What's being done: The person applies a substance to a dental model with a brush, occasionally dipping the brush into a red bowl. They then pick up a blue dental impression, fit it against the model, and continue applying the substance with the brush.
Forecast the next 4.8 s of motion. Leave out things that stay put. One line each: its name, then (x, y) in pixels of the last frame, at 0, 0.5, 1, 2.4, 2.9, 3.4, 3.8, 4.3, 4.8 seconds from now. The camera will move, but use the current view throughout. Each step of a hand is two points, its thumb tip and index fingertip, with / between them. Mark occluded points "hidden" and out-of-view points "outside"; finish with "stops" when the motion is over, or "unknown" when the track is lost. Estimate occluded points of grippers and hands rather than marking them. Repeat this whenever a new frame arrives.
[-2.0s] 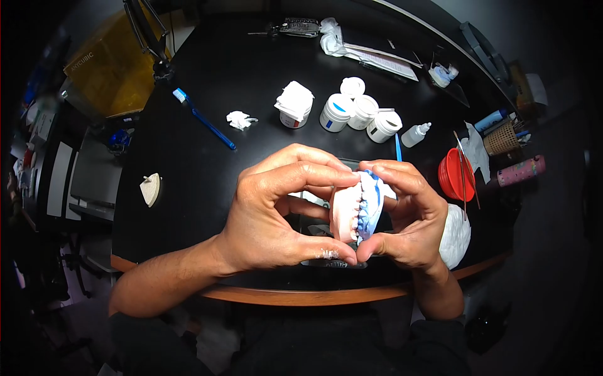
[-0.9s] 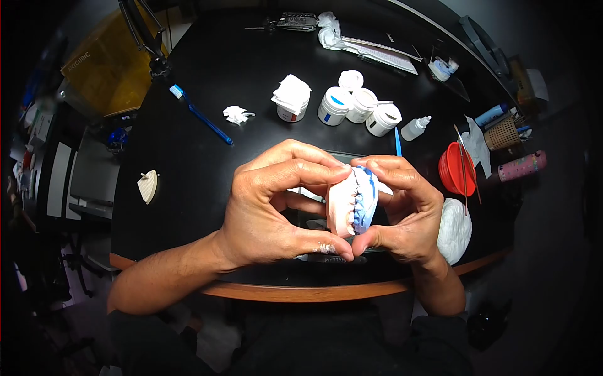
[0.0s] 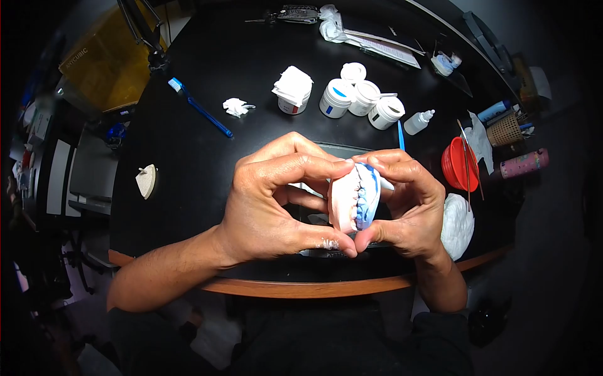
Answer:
pale pink-white dental model: (344, 199) (344, 200) (344, 200) (344, 203) (351, 201) (343, 199) (342, 188) (343, 160) (341, 169)
blue dental impression: (369, 196) (369, 197) (369, 197) (368, 199) (382, 182) (365, 194) (389, 182) (344, 206) (279, 220)
left hand: (348, 249)/(353, 169) (349, 250)/(355, 170) (348, 251)/(356, 169) (354, 251)/(357, 174) (354, 247)/(353, 173) (345, 244)/(354, 168) (348, 238)/(357, 152) (331, 214)/(346, 115) (325, 229)/(352, 120)

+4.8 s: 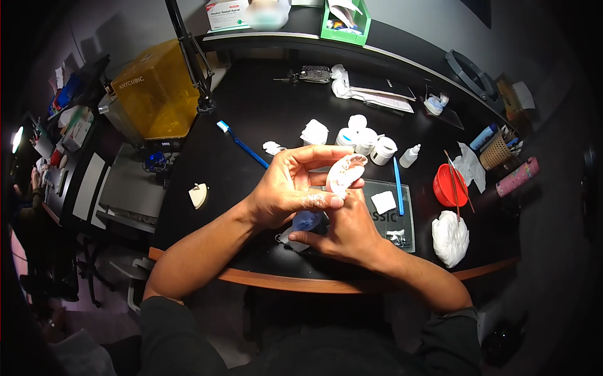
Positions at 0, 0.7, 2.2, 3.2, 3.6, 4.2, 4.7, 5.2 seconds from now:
pale pink-white dental model: (345, 175) (348, 179) (354, 188) (349, 199) (349, 203) (351, 202) (346, 189) (351, 196)
fine brush with red-brown handle: (455, 193) hidden (481, 262) (402, 221) (405, 222) (410, 212) (492, 194) (491, 205)
left hand: (337, 206)/(350, 149) (344, 210)/(351, 155) (341, 204)/(360, 169) (348, 222)/(360, 182) (347, 225)/(359, 188) (351, 218)/(357, 190) (350, 204)/(350, 176) (354, 213)/(355, 182)
right hand: (297, 239)/(308, 203) (443, 179)/(445, 179) (482, 282)/(482, 267) (381, 212)/(382, 204) (378, 213)/(387, 209) (383, 205)/(394, 205) (468, 172)/(467, 169) (471, 200)/(471, 194)

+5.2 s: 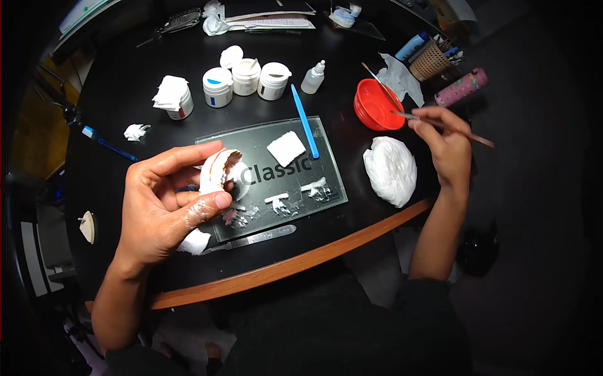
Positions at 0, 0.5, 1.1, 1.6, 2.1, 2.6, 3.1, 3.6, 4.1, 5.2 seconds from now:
pale pink-white dental model: (218, 171) (221, 172) (219, 177) (223, 185) (222, 186) (221, 188) stops
fine brush with red-brown handle: (443, 127) (435, 176) (340, 189) (314, 208) (311, 211) (311, 213) (308, 218) (306, 223) stops
left hand: (227, 197)/(221, 145) (230, 200)/(224, 146) (228, 216)/(229, 145) (231, 222)/(233, 154) unknown
right hand: (414, 122)/(412, 114) (418, 156)/(418, 174) (274, 182)/(266, 165) (273, 198)/(276, 192) (270, 201)/(270, 196) (272, 204)/(268, 198) (269, 208)/(264, 203) (268, 210)/(263, 206) (266, 212)/(267, 209) (263, 215)/(266, 209)

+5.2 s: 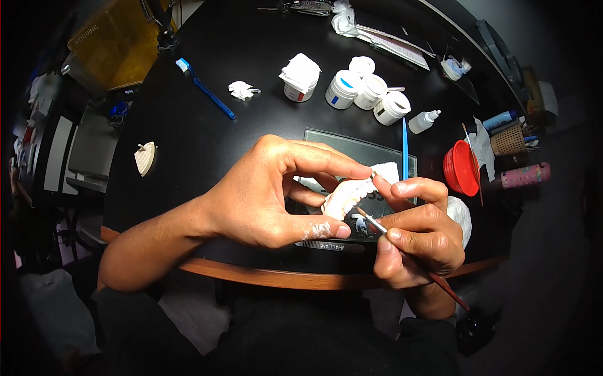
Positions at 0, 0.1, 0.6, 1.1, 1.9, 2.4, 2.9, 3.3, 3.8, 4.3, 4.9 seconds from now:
right hand: (377, 235)/(387, 232) (377, 235)/(388, 233) (382, 233)/(391, 230) (379, 238)/(393, 236) (388, 232)/(398, 231) (387, 237)/(398, 235) (368, 262)/(388, 248) unknown

